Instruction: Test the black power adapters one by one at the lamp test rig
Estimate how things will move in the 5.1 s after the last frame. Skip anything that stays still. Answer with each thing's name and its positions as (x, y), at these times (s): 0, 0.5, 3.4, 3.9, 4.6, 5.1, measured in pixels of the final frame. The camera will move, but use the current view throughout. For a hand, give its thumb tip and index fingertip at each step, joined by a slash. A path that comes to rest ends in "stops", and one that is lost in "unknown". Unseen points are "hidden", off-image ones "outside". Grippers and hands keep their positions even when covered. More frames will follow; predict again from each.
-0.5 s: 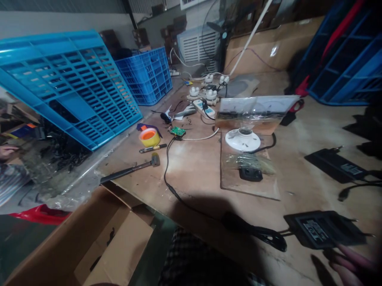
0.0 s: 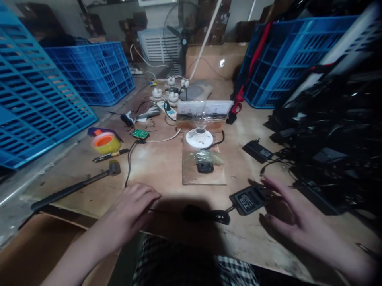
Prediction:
black power adapter: (248, 199) (275, 196) hidden hidden hidden hidden
black power adapter: hidden hidden (315, 191) (315, 191) (243, 165) (248, 174)
black and white test lead: (128, 173) (135, 165) hidden hidden (138, 164) (141, 167)
left hand: (153, 210)/(162, 204) (152, 202)/(154, 206) unknown
right hand: (264, 211)/(259, 177) (278, 188)/(268, 172) unknown

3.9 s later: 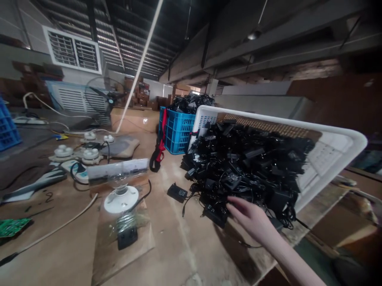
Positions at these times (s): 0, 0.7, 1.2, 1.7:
black power adapter: (215, 214) (164, 219) (177, 222) (175, 223)
right hand: (228, 207)/(225, 203) (179, 203)/(174, 197) outside outside

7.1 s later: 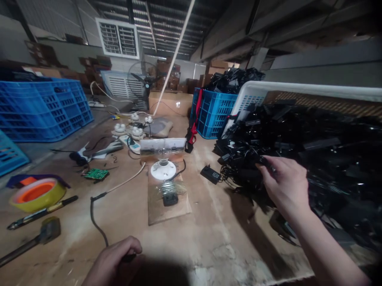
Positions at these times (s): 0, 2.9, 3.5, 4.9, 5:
black power adapter: (246, 176) (204, 197) (212, 210) (215, 216) (221, 217)
black and white test lead: (93, 218) (77, 216) (55, 258) (74, 241) (75, 239)
left hand: (142, 252)/(136, 262) (107, 245)/(108, 254) (159, 249)/(158, 254) (150, 250)/(153, 258) (149, 257)/(154, 257)
right hand: (257, 167)/(256, 162) (197, 200)/(208, 183) (185, 242)/(171, 233) (191, 234)/(189, 240) (196, 232)/(194, 239)

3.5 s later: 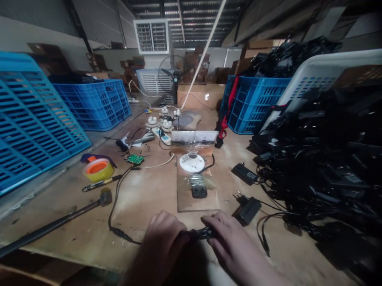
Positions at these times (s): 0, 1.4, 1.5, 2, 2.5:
black power adapter: (247, 211) (250, 217) (258, 220) (236, 219) (260, 230)
black and white test lead: (110, 218) (123, 209) (123, 208) (125, 185) (128, 189)
left hand: (188, 235)/(187, 239) (179, 233)/(183, 241) (179, 238)/(184, 240) (147, 227)/(147, 228) (163, 210)/(165, 212)
right hand: (213, 235)/(200, 222) (220, 229)/(218, 234) (226, 229)/(224, 235) (231, 222)/(242, 199) (254, 236)/(243, 214)

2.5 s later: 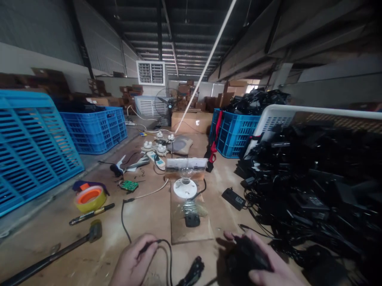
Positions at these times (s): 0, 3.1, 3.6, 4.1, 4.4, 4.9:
black power adapter: (248, 258) (200, 240) outside hidden hidden hidden
black power adapter: hidden hidden hidden (268, 201) (268, 203) (272, 213)
black and white test lead: (122, 220) hidden hidden (129, 225) (131, 226) (137, 229)
right hand: (243, 265)/(233, 242) (192, 249)/(191, 234) outside (278, 190)/(273, 187) (245, 265)/(225, 247) outside

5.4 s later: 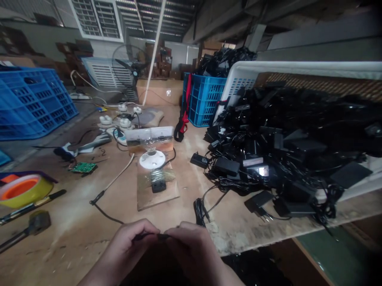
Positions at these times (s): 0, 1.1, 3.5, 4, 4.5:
black power adapter: (227, 168) (241, 156) (194, 174) (194, 174) hidden
black and white test lead: (103, 214) hidden hidden hidden (64, 213)
bundled black adapter cord: hidden (221, 197) (218, 213) (181, 164) (176, 180)
right hand: (170, 237)/(167, 250) (251, 124)/(255, 130) (224, 215)/(222, 210) (188, 157)/(188, 154) unknown

